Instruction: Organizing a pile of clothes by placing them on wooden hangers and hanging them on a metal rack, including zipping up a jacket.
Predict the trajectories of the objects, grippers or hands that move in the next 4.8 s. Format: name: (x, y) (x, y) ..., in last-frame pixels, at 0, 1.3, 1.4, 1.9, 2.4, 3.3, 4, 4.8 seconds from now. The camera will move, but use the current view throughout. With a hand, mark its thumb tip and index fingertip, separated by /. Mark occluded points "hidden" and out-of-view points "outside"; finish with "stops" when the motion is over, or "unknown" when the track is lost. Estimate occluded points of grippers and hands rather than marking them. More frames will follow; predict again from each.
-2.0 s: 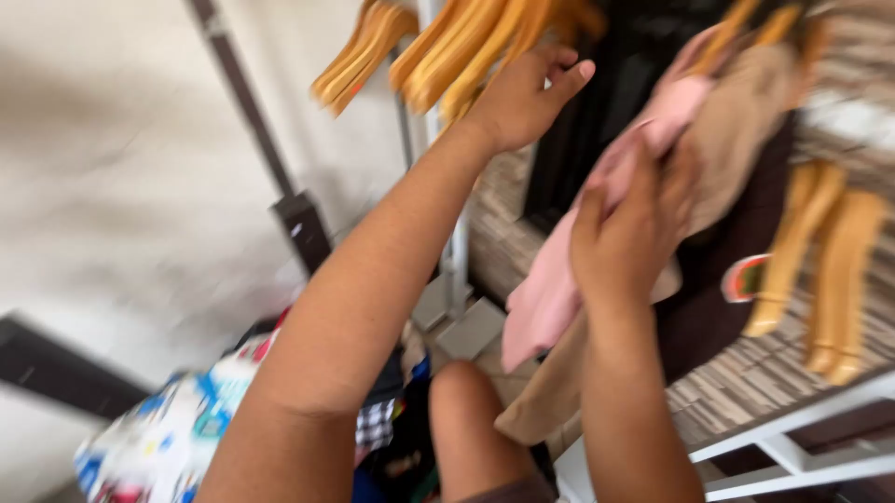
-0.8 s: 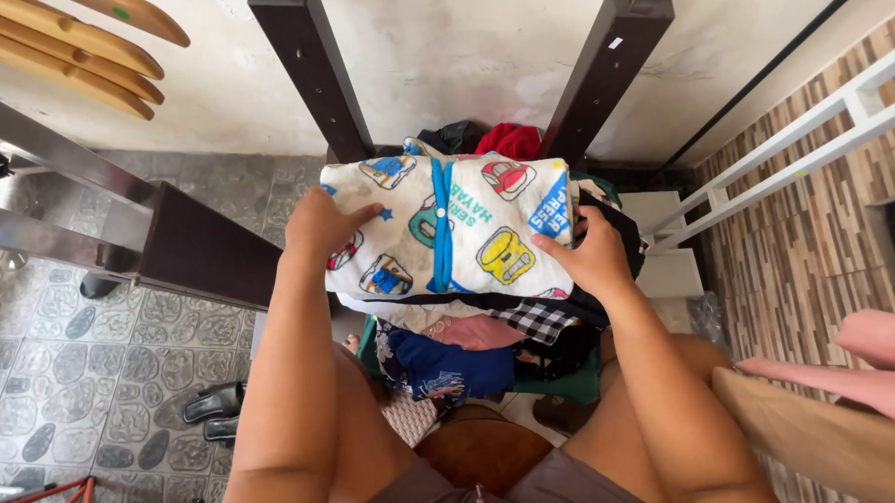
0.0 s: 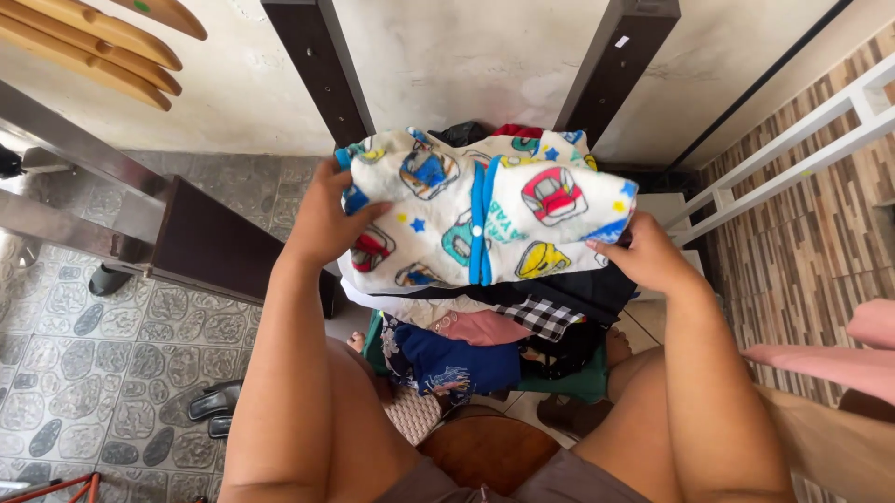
white train-print fleece jacket with blue trim: (478, 217) (486, 265) (493, 258) (494, 272) (508, 278) (513, 262) (496, 279) (505, 293)
left hand: (390, 209)/(374, 179) (390, 185)/(391, 169) (377, 178)/(381, 164) (413, 194)/(387, 205) (416, 164)/(426, 190) (406, 174)/(412, 157) (488, 211)/(459, 199) (499, 220)/(457, 188)
right hand: (590, 244)/(586, 221) (596, 208)/(602, 195) (614, 208)/(620, 192) (579, 213)/(599, 202) (611, 193)/(599, 200) (618, 189)/(633, 190) (545, 236)/(515, 221) (527, 239)/(546, 213)

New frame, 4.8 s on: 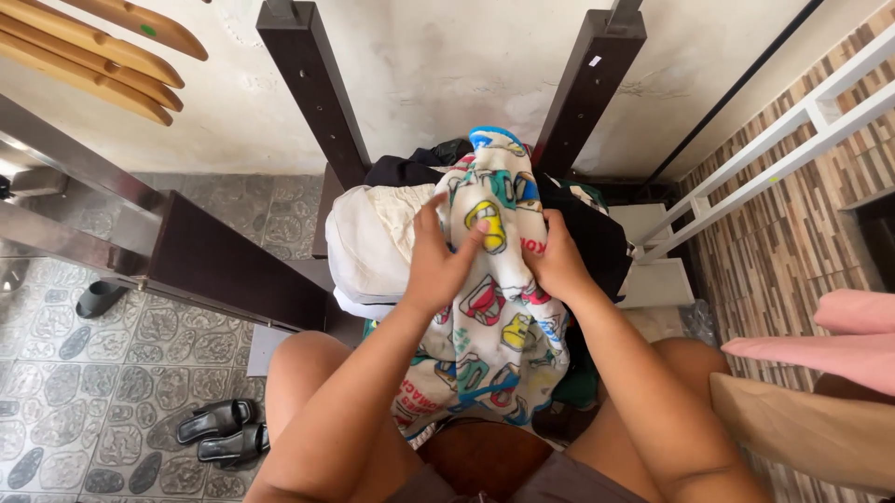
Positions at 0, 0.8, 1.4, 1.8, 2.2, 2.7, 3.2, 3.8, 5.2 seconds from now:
white train-print fleece jacket with blue trim: (489, 279) (505, 287) (489, 271) (491, 260) (481, 248) (482, 254) (487, 265) (477, 269) (506, 240)
left hand: (486, 222)/(445, 195) (476, 226)/(489, 212) (394, 209)/(374, 233) (451, 269)/(416, 289) (387, 202)/(396, 197) (370, 188)/(375, 153) (431, 218)/(424, 222) (438, 258)/(428, 263) (326, 189)/(402, 164)
right hand: (514, 244)/(531, 218) (539, 219)/(542, 209) (589, 215)/(609, 216) (582, 211)/(586, 233) (591, 200)/(591, 163) (599, 204)/(603, 163) (585, 232)/(586, 209) (554, 273)/(570, 256) (698, 206)/(624, 180)

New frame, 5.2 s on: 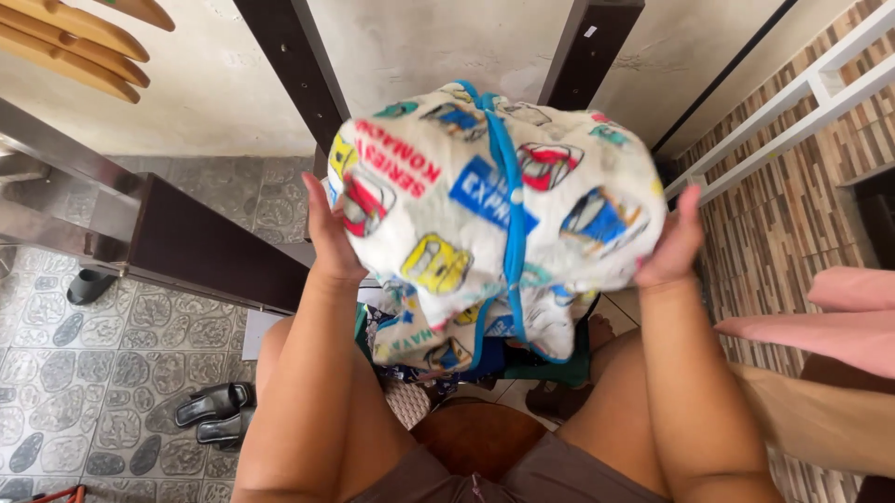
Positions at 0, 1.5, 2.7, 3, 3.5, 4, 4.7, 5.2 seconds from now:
white train-print fleece jacket with blue trim: (492, 224) (482, 234) (481, 245) (467, 246) (469, 248) (455, 239) (472, 248) (476, 249)
left hand: (304, 173)/(385, 145) (486, 268)/(499, 220) (439, 217)/(428, 185) (366, 184)/(357, 216) (362, 166)/(354, 160) (334, 128)/(343, 130) (397, 170)/(393, 180) (426, 171)/(412, 177)
right hand: (688, 186)/(614, 160) (611, 151)/(607, 143) (533, 203)/(559, 157) (492, 243)/(497, 189) (496, 240)/(499, 192) (495, 239)/(499, 195) (567, 191)/(604, 183) (558, 212)/(589, 195)

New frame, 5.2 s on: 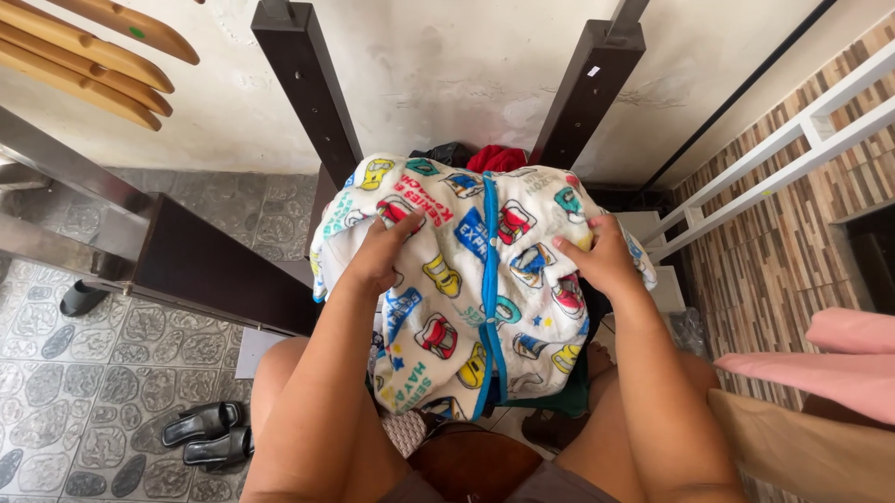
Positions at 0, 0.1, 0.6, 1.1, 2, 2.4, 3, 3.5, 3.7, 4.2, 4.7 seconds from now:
white train-print fleece jacket with blue trim: (480, 277) (483, 275) (484, 268) (484, 261) (493, 259) (495, 259) (489, 255) (487, 251) (488, 252) (488, 262) (490, 264)
left hand: (435, 200)/(419, 205) (445, 216)/(434, 194) (428, 213)/(418, 210) (467, 267)/(458, 261) (485, 290)/(485, 273) (488, 294)/(480, 272) (487, 244)/(463, 238) (477, 216)/(472, 221) (487, 281)/(462, 285) (486, 270)/(486, 243) (486, 273)/(493, 258)
right hand: (561, 242)/(591, 226) (567, 235)/(590, 198) (566, 229)/(578, 223) (482, 293)/(509, 279) (514, 301)/(526, 305) (560, 283)/(574, 290) (498, 251)/(510, 230) (550, 211)/(548, 212) (545, 259)/(541, 256) (502, 266)/(501, 236) (513, 247)/(509, 249)

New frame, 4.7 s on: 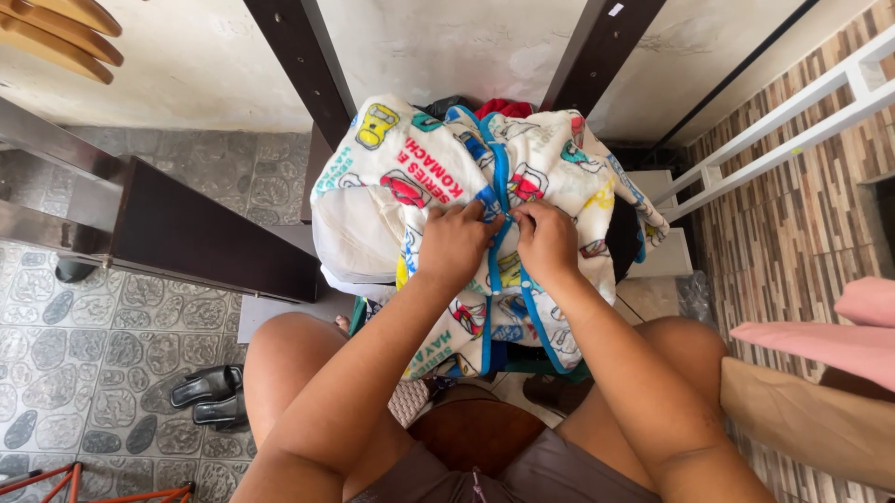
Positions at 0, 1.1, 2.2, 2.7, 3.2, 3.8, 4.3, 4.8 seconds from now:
left hand: (488, 241)/(496, 225) (492, 235)/(497, 234) (456, 170)/(436, 196) (486, 223)/(480, 200) (486, 221)/(496, 193) (488, 225)/(497, 203) (437, 163)/(443, 161) (431, 211)/(369, 202)
right hand: (518, 212)/(513, 214) (531, 203)/(526, 200) (578, 188)/(581, 183) (495, 214)/(505, 188) (507, 199)/(506, 196) (554, 174)/(548, 173) (588, 173)/(590, 169) (561, 219)/(599, 196)

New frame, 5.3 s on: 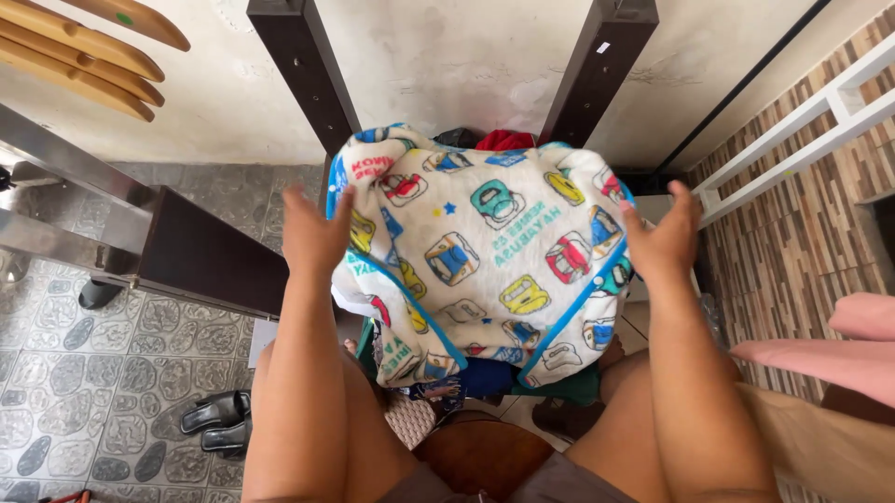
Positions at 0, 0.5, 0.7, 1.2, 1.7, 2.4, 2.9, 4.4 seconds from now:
left hand: (351, 188)/(302, 189) (338, 208)/(347, 195) (361, 208)/(321, 222) (313, 193)/(331, 206) (407, 205)/(372, 202) (378, 235)/(359, 264) (386, 207)/(356, 200) (392, 203)/(381, 204)
right hand: (622, 210)/(672, 184) (643, 220)/(647, 175) (627, 216)/(661, 204) (657, 215)/(658, 215) (589, 217)/(608, 217) (595, 251)/(611, 258) (591, 209)/(597, 213) (594, 206)/(594, 207)

